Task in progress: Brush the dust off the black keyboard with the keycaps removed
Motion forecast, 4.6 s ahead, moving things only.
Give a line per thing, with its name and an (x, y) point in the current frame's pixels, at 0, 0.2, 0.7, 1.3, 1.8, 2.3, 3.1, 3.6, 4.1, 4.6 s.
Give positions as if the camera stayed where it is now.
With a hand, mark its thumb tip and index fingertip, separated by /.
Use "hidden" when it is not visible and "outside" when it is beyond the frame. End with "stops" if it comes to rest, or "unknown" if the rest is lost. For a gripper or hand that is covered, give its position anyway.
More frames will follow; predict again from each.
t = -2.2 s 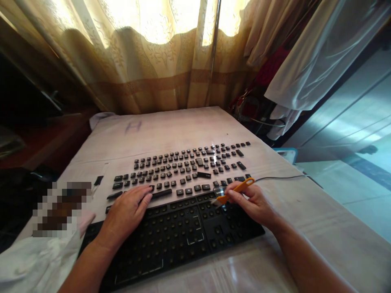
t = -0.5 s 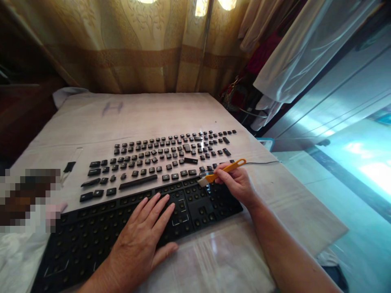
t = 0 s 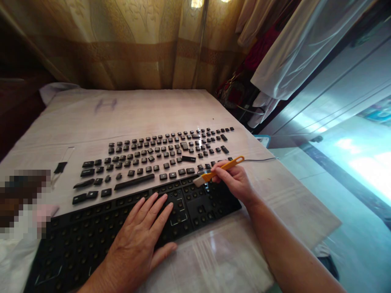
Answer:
small orange-handled brush: (219, 171) (213, 175) (218, 172) (214, 176) (214, 175) (211, 177) (209, 179) (212, 177) (208, 183) (210, 181)
right hand: (213, 168)/(210, 174) (208, 174)/(206, 178) (213, 170)/(209, 174) (210, 176)/(207, 180) (209, 175)/(207, 180) (207, 178)/(203, 180) (203, 180)/(200, 182) (209, 177)/(204, 182) (203, 183)/(200, 187) (205, 180)/(203, 185)

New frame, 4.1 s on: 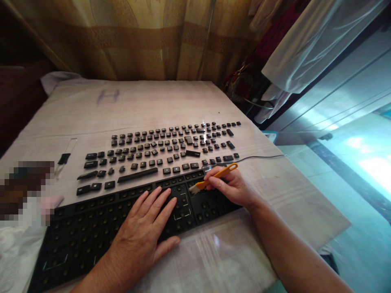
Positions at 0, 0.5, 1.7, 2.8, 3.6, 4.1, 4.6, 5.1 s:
small orange-handled brush: (213, 178) (216, 177) (215, 176) (222, 173) (223, 171) (226, 171) (228, 169) (222, 174)
right hand: (208, 179)/(204, 182) (211, 175)/(208, 180) (213, 174)/(208, 179) (218, 173)/(213, 177) (221, 169)/(214, 173) (219, 170)/(218, 175) (223, 167)/(219, 171) (217, 172)/(215, 177)

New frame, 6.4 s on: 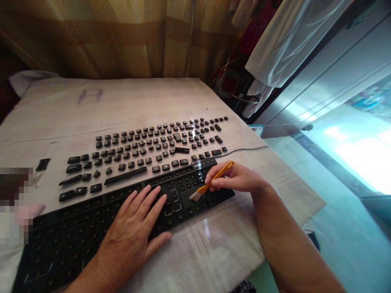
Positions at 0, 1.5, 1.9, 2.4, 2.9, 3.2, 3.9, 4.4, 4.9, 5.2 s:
small orange-handled brush: (212, 181) (211, 181) (218, 179) (219, 183) (221, 181) (219, 183) (216, 184) (213, 188) stops
right hand: (210, 185)/(206, 185) (207, 185)/(204, 186) (218, 179)/(213, 183) (217, 187)/(211, 189) (221, 184)/(215, 186) (217, 187)/(212, 189) (215, 188)/(210, 190) stops

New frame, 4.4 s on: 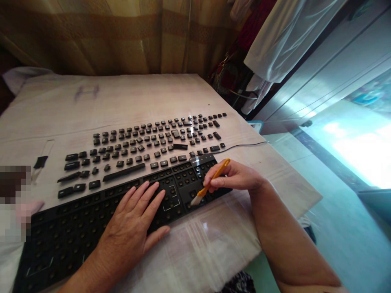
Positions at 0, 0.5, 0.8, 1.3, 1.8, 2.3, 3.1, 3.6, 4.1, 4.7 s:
small orange-handled brush: (210, 182) (210, 181) (211, 180) (207, 182) (207, 183) (205, 186) (228, 146) (230, 148) (230, 147) (226, 149)
right hand: (212, 184)/(206, 188) (209, 185)/(203, 187) (211, 184)/(205, 187) (206, 187)/(200, 189) (206, 188)/(200, 190) (204, 191)/(198, 194) (225, 139)/(222, 148) (224, 145)/(221, 152) (226, 144)/(222, 151) (220, 146)/(218, 153)

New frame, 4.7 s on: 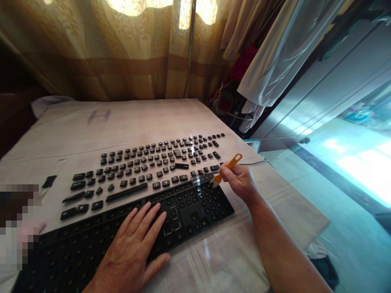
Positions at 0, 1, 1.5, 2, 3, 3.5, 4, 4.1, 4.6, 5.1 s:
small orange-handled brush: (226, 170) (231, 169) (230, 169) (228, 170) (224, 172) (226, 171) (228, 170) (228, 170) (226, 172) (218, 175)
right hand: (220, 167)/(219, 174) (223, 167)/(222, 173) (222, 165)/(221, 171) (221, 166)/(219, 173) (216, 170)/(216, 176) (220, 168)/(219, 174) (222, 166)/(220, 173) (221, 166)/(220, 173) (219, 166)/(217, 175) (211, 171)/(210, 177)

